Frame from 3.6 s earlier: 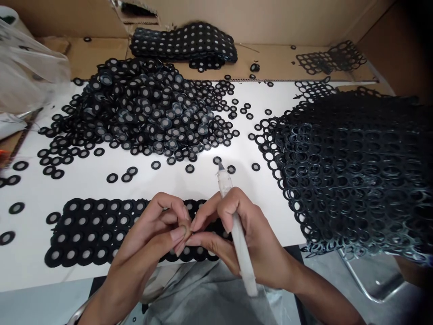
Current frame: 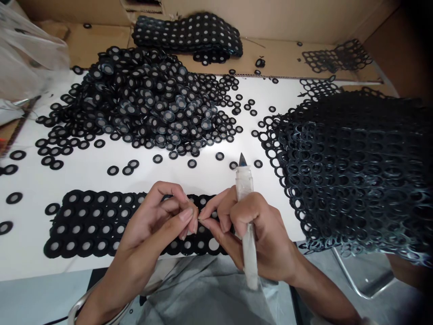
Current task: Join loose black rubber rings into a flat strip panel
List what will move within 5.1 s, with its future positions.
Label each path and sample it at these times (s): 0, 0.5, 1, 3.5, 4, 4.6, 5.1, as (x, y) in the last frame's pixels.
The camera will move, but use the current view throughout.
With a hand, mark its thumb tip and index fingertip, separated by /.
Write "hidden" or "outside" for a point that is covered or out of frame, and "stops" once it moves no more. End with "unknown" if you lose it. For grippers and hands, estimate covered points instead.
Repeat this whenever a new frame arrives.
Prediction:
white-handled craft knife: (248, 224) (246, 226) (244, 227) hidden hidden (240, 229) (241, 231)

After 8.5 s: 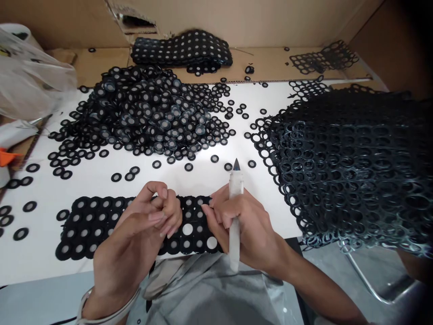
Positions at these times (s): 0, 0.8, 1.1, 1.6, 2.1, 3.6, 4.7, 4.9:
left hand: (163, 207)/(165, 202) (179, 213)/(165, 205) (178, 212)/(166, 206) (181, 217)/(172, 211) (180, 213)/(174, 208) (183, 212)/(179, 205) stops
right hand: (215, 214)/(226, 237) (216, 211)/(223, 228) (219, 212)/(221, 223) (198, 225)/(222, 219) (198, 222)/(226, 221) (218, 218)/(227, 241) (212, 217)/(224, 241) (211, 218)/(220, 240)

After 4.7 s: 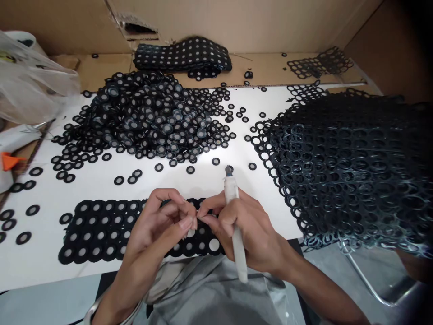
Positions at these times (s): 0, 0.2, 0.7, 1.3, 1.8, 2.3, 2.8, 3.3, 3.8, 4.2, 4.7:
right hand: (215, 219)/(228, 242) (213, 220)/(223, 242) (214, 220)/(219, 240) (213, 220)/(224, 241) (212, 220)/(223, 241) (213, 223)/(222, 241) (211, 221)/(225, 238) (213, 221)/(223, 237) (212, 222)/(224, 233) (211, 220)/(229, 226) (209, 225)/(226, 228)

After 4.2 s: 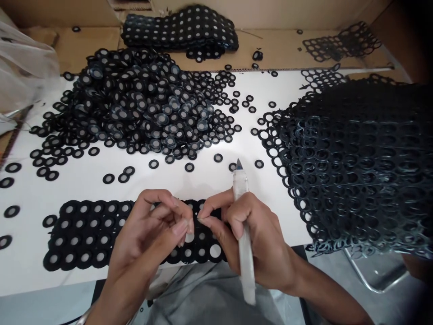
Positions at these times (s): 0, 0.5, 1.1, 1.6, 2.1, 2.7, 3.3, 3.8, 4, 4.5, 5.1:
white-handled craft knife: (244, 233) (240, 234) (236, 234) (229, 231) (235, 228) (231, 228) stops
right hand: (212, 227)/(234, 239) (210, 232)/(230, 241) (212, 229)/(224, 241) (202, 251)/(224, 242) (207, 238)/(227, 235) (204, 244)/(222, 238) (206, 241)/(226, 234) (206, 241)/(225, 237) (209, 245)/(226, 240) (203, 243)/(225, 235) (205, 242)/(223, 238)

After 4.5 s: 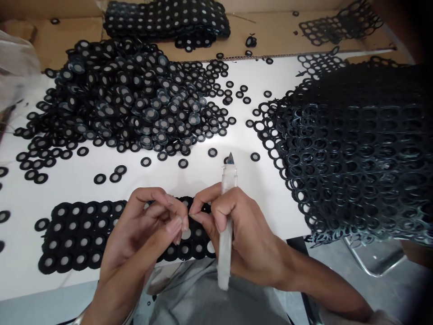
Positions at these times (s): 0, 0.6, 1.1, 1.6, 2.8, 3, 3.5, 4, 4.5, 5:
white-handled craft knife: (227, 222) (225, 223) (220, 223) (219, 229) (224, 225) (223, 227) (248, 234) (197, 193) (207, 189) (213, 192)
left hand: (182, 215)/(169, 208) (183, 216)/(170, 208) (184, 216)/(172, 208) (183, 217)/(171, 208) (182, 216)/(170, 208) (183, 217)/(170, 209) (165, 214)/(158, 210) (162, 210)/(156, 208) (162, 203)/(156, 197) (162, 207)/(155, 198)
right hand: (197, 240)/(219, 232) (199, 240)/(217, 235) (208, 242)/(217, 234) (195, 260)/(216, 225) (203, 245)/(217, 231) (199, 251)/(217, 230) (189, 247)/(222, 234) (154, 252)/(193, 197) (172, 218)/(197, 188) (161, 233)/(202, 196)

